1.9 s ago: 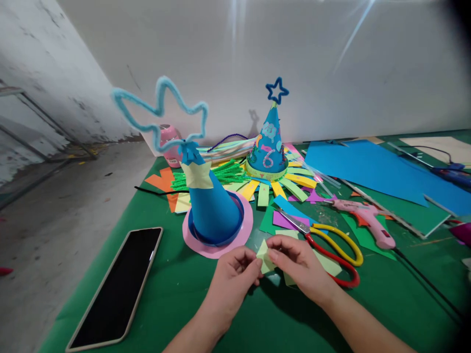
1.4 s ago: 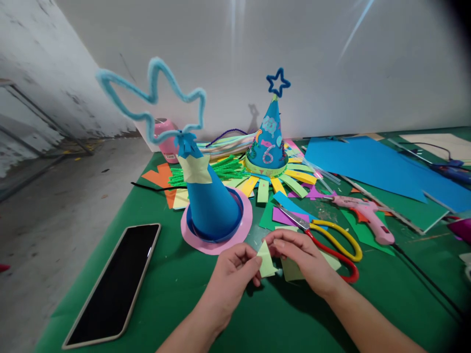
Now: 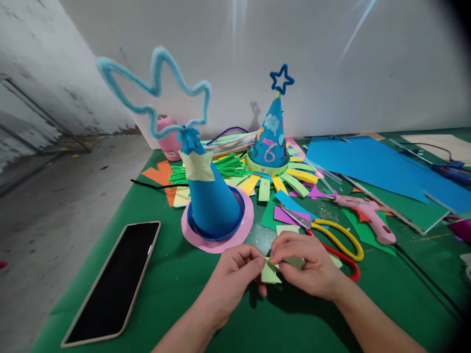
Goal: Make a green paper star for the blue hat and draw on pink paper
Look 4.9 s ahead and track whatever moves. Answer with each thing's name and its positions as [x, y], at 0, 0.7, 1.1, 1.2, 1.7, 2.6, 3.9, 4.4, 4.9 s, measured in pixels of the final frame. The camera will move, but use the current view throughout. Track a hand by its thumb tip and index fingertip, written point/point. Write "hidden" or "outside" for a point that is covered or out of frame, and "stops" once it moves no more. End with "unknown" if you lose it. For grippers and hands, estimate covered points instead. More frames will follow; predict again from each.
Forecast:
small folded light green paper: [270, 272] [270, 269] [267, 261] [267, 262] [266, 267] [265, 264] [261, 247] [266, 247] [270, 250]
left hand: [267, 258]/[267, 272] [269, 256]/[268, 267] [269, 256]/[267, 263] [267, 254]/[266, 267] [264, 258]/[263, 269] [260, 250]/[262, 264] [261, 247]/[261, 253] [270, 254]/[266, 265] [265, 248]/[266, 260]
right hand: [282, 264]/[270, 268] [279, 263]/[268, 266] [268, 254]/[265, 258] [268, 255]/[264, 257] [272, 257]/[261, 256] [275, 260]/[260, 259] [263, 248]/[257, 240] [266, 248]/[261, 240] [268, 248]/[269, 253]

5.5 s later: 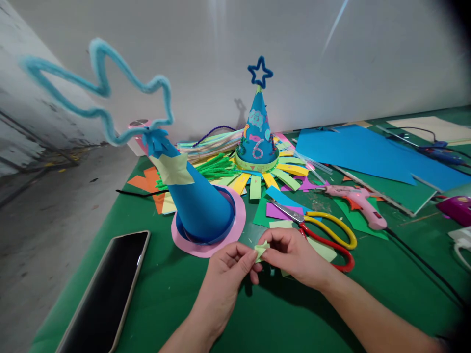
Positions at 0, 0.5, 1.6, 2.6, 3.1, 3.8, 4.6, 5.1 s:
left hand: [257, 251]/[255, 262] [255, 249]/[255, 259] [254, 248]/[254, 261] [256, 252]/[259, 269] [256, 252]/[261, 270] [255, 254]/[255, 266] [258, 260]/[255, 277] [254, 252]/[253, 265]
right hand: [257, 251]/[259, 255] [257, 249]/[258, 254] [255, 250]/[259, 255] [257, 243]/[263, 255] [261, 240]/[265, 254] [258, 242]/[264, 256] [254, 253]/[257, 264] [257, 245]/[262, 258]

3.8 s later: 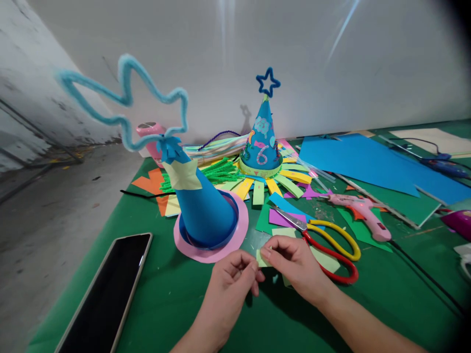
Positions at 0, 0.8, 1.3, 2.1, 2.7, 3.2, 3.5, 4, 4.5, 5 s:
small folded light green paper: [263, 258] [258, 265] [258, 259] [252, 261] [256, 261] [255, 258] stops
left hand: [259, 262]/[258, 274] [262, 268]/[258, 285] [257, 259]/[256, 273] [246, 249]/[254, 267] [251, 254]/[254, 270] [250, 257]/[254, 280] [251, 256]/[251, 285] [259, 264]/[260, 277] [259, 265]/[260, 280] [257, 264]/[254, 274]
right hand: [262, 250]/[267, 264] [258, 260]/[261, 272] [261, 252]/[266, 266] [265, 265]/[254, 261] [264, 270]/[253, 271] [264, 267]/[259, 266] [259, 260]/[261, 267] [262, 257]/[265, 264] [261, 259]/[265, 262] [260, 256]/[265, 273]

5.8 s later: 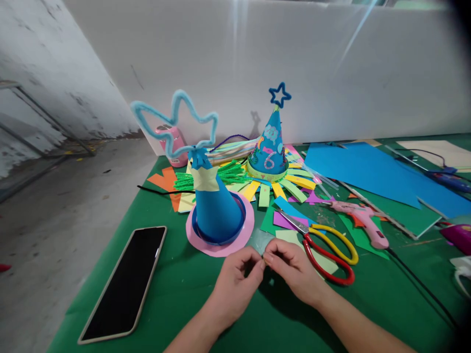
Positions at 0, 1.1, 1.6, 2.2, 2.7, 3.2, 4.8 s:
small folded light green paper: [263, 259] [263, 257] [262, 252] [260, 251] [261, 250] [262, 251] [270, 214]
left hand: [266, 260]/[262, 276] [263, 255]/[258, 266] [262, 251]/[258, 257] [260, 252]/[256, 260] [261, 252]/[257, 259] [259, 250]/[255, 258] [267, 215]/[265, 225]
right hand: [265, 255]/[271, 266] [266, 252]/[270, 263] [266, 250]/[270, 262] [265, 252]/[271, 265] [265, 251]/[272, 264] [293, 237]/[289, 235] unknown

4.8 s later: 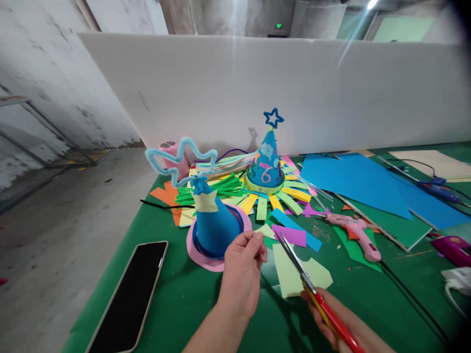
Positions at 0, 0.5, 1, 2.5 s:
left hand: [263, 233]/[261, 243] [270, 234]/[269, 238] stops

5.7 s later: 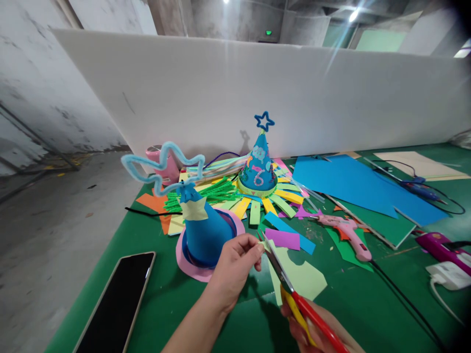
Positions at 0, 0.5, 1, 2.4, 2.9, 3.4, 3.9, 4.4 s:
small folded light green paper: [266, 246] [266, 246] [266, 247] [255, 266] [256, 271] [254, 274] [251, 273] [252, 270]
scissors with red and yellow handles: hidden hidden [305, 284] [313, 276] stops
left hand: [266, 245]/[262, 257] [266, 245]/[263, 257] [269, 247]/[266, 256] [250, 268]/[253, 270] [256, 277]/[259, 272] [254, 279]/[261, 279] [248, 269]/[249, 275] [253, 272]/[253, 281]

